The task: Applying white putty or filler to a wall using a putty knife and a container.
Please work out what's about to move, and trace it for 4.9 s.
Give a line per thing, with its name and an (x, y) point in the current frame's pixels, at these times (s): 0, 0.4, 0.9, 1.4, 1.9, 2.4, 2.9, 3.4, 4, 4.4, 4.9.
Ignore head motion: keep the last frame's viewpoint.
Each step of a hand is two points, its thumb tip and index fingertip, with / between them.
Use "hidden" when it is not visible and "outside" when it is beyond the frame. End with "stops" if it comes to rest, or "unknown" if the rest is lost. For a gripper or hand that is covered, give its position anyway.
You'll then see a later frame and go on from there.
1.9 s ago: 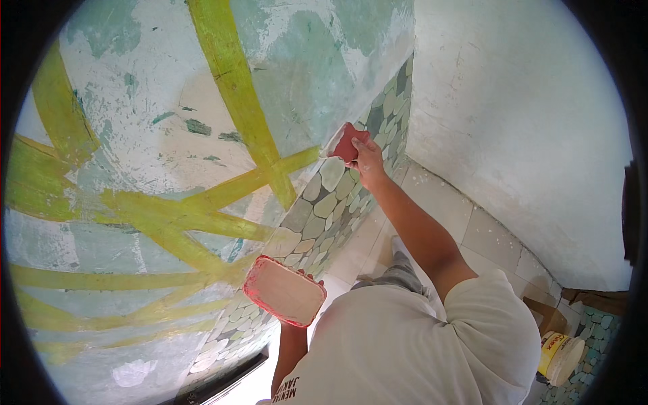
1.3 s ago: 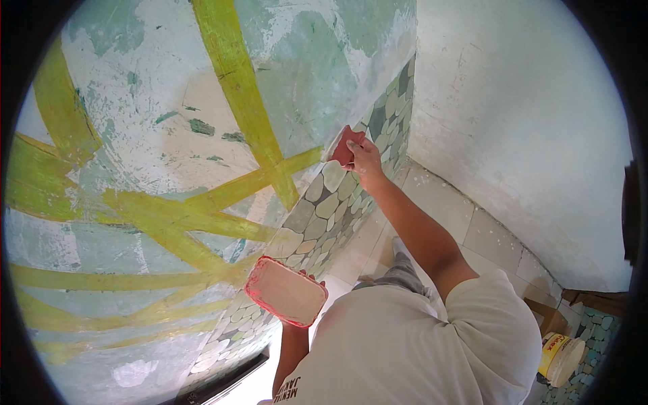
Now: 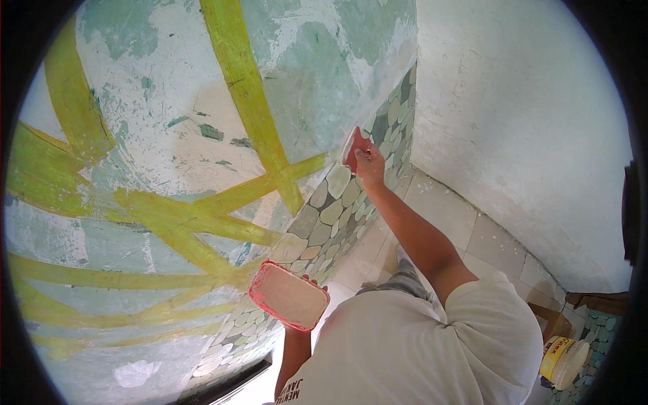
red plastic putty knife: (355, 148) (334, 164) (349, 150) (365, 152) (356, 121) (365, 129) (381, 123) (367, 93) (377, 102) (392, 77) (382, 66)
red rectangular putty container: (290, 296) (289, 297) (290, 297) (285, 301) (284, 304) (281, 304) (279, 305) (286, 293) (308, 253) (320, 243) (324, 245)
left hand: (275, 293)/(292, 275) (274, 296)/(293, 277) (277, 298)/(294, 278) (271, 304)/(288, 282) (268, 307)/(284, 286) (268, 307)/(283, 285) (265, 309)/(277, 287) (273, 296)/(287, 275) (296, 254)/(309, 231) (308, 243)/(322, 221) (314, 243)/(325, 223)
right hand: (358, 149)/(357, 143) (342, 164)/(342, 156) (352, 143)/(350, 141) (372, 148)/(369, 146) (365, 113)/(363, 113) (369, 118)/(369, 121) (388, 114)/(386, 115) (379, 84)/(378, 85) (379, 93)/(380, 97) (405, 76)/(402, 74) (386, 61)/(386, 61)

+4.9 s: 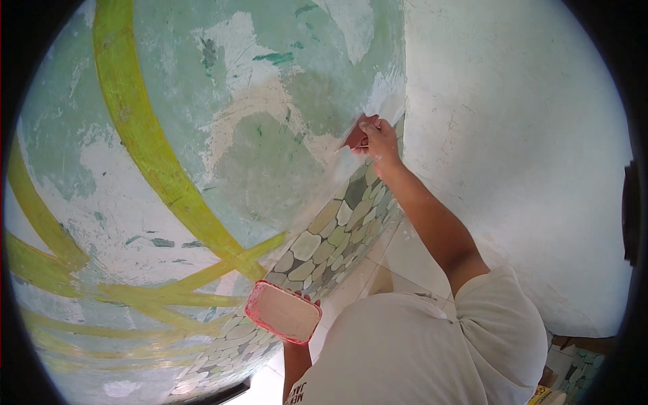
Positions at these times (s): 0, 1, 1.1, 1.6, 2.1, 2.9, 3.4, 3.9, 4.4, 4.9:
red plastic putty knife: (357, 133) (372, 138) (379, 156) (343, 133) (344, 141) (408, 323) (421, 304) (480, 315) (499, 317) (478, 321)
red rectangular putty container: (283, 312) (290, 307) (291, 306) (290, 306) (273, 325) (280, 340) (330, 332) (419, 325) (453, 321) (438, 312)
left hand: (274, 310)/(287, 291) (278, 305)/(294, 286) (279, 305)/(296, 286) (279, 304)/(297, 286) (261, 322)/(280, 308) (264, 336)/(290, 328) (312, 321)/(342, 319) (398, 306)/(427, 297) (456, 335)/(459, 294) (406, 300)/(440, 280)
right hand: (363, 127)/(363, 126) (383, 139)/(383, 136) (383, 151)/(383, 148) (353, 131)/(355, 129) (344, 132)/(347, 136) (416, 326)/(416, 326) (440, 310)/(437, 305) (507, 314)/(494, 306) (514, 324)/(511, 307) (488, 329)/(485, 320)

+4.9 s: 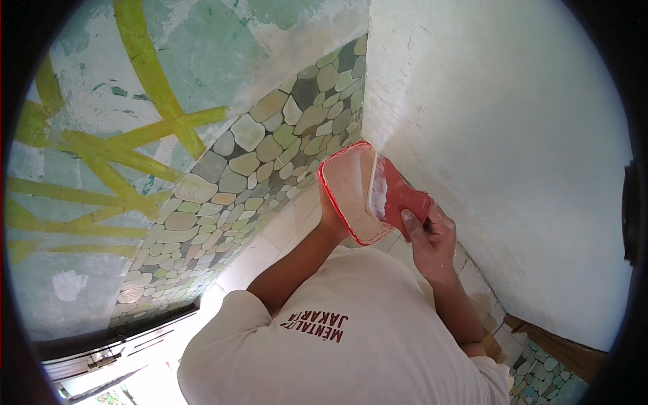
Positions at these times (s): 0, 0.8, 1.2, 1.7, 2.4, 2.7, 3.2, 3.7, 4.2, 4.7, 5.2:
red plastic putty knife: (396, 197) (370, 204) (340, 187) (286, 143) (255, 82) (267, 86) (255, 87) (277, 94) (254, 66) (246, 56) (256, 101)
red rectangular putty container: (356, 192) (337, 193) (288, 197) (212, 213) (178, 229) (179, 225) (180, 230) (181, 231) (178, 233) (177, 231) (181, 228)
left hand: (320, 169)/(360, 157) (303, 178)/(350, 160) (252, 182)/(288, 165) (190, 208)/(210, 191) (169, 230)/(183, 211) (169, 226)/(183, 208) (171, 229)/(184, 213) (171, 229)/(183, 213) (169, 231)/(180, 215) (168, 231)/(180, 214) (171, 228)/(185, 212)
right hand: (409, 212)/(405, 200) (384, 221)/(380, 209) (357, 198)/(356, 188) (295, 146)/(300, 140) (257, 80)/(264, 76) (267, 89)/(273, 83) (261, 79)/(259, 81) (281, 86)/(280, 86) (262, 63)/(263, 61) (251, 50)/(253, 48) (256, 98)/(259, 96)

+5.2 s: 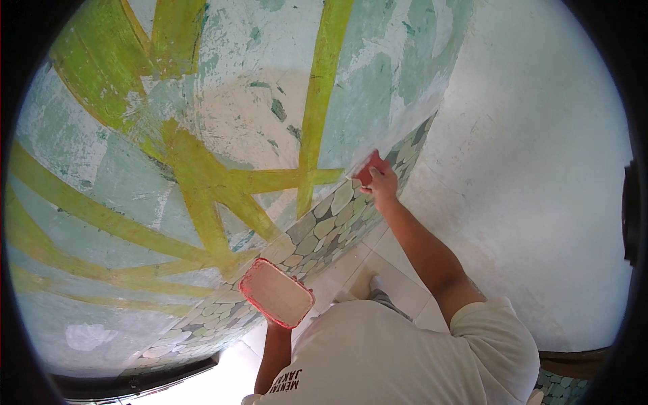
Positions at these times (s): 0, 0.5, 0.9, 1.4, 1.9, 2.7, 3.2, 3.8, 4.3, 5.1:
red plastic putty knife: (369, 168) (374, 173) (351, 158) (359, 176) (340, 185) (358, 181) (341, 175) (358, 151) (359, 153) (375, 129)
red rectangular putty container: (276, 293) (278, 294) (277, 295) (279, 291) (277, 292) (275, 295) (276, 291) (275, 301) (286, 302) (323, 306)
left hand: (263, 291)/(282, 274) (263, 293)/(283, 276) (262, 295)/(283, 277) (263, 291)/(284, 273) (264, 292)/(284, 275) (265, 293)/(285, 277) (265, 289)/(285, 274) (266, 298)/(285, 283) (276, 303)/(292, 285) (312, 306)/(325, 283)
right hand: (371, 165)/(371, 163) (379, 170)/(378, 163) (352, 158)/(353, 155) (357, 179)/(359, 173) (347, 194)/(345, 186) (356, 191)/(355, 180) (349, 184)/(346, 174) (367, 160)/(364, 151) (361, 150)/(361, 147) (378, 124)/(374, 124)

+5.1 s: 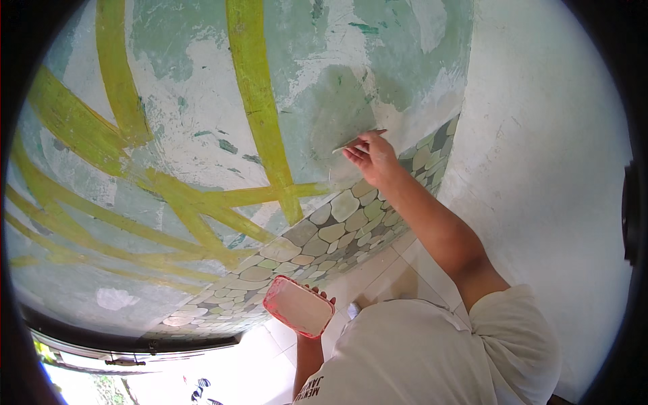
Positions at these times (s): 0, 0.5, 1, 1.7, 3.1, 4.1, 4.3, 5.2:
red plastic putty knife: (359, 141) (340, 175) (341, 202) (350, 188) (441, 240) (474, 293) (452, 287) (407, 254)
red rectangular putty container: (299, 306) (315, 311) (316, 315) (313, 320) (349, 278) (406, 254) (410, 254) (392, 234)
left hand: (289, 304)/(305, 286) (305, 309)/(320, 291) (305, 313)/(321, 295) (306, 316)/(320, 297) (340, 273)/(362, 262) (392, 235)/(415, 237) (397, 236)/(423, 232) (361, 216)/(401, 211)
right hand: (361, 136)/(360, 135) (342, 170)/(340, 171) (336, 198)/(336, 191) (346, 190)/(348, 180) (438, 247)/(441, 236) (475, 308)/(480, 298) (449, 306)/(457, 293) (412, 273)/(417, 261)

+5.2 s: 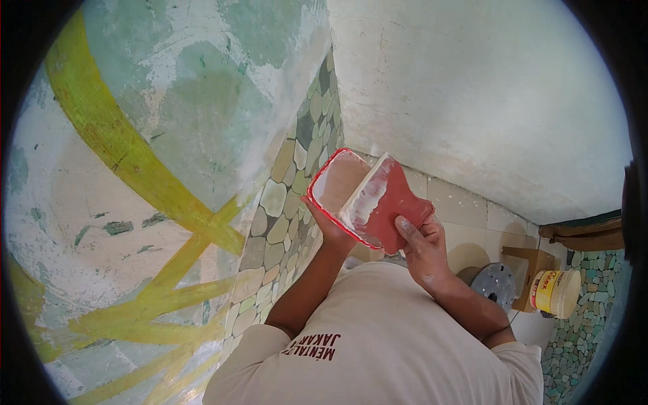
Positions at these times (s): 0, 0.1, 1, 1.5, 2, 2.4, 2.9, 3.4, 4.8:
red plastic putty knife: (383, 205) (384, 201) (395, 66) (385, 66) (393, 51) (397, 43) (398, 48) (373, 37) (372, 72)
red rectangular putty container: (347, 195) (346, 194) (304, 150) (309, 120) (304, 124) (306, 124) (308, 125) (308, 132) (325, 116)
left hand: (305, 199)/(339, 168) (300, 198)/(335, 168) (292, 137)/(308, 126) (299, 109)/(316, 100) (292, 112)/(310, 105) (292, 113)/(312, 106) (295, 115)/(313, 104) (298, 120)/(314, 111) (310, 114)/(320, 104)
right hand: (402, 218)/(397, 204) (407, 210)/(400, 196) (394, 66)/(391, 64) (390, 63)/(385, 60) (396, 51)/(391, 47) (401, 44)/(394, 40) (400, 49)/(393, 45) (379, 37)/(374, 35) (391, 76)/(384, 71)

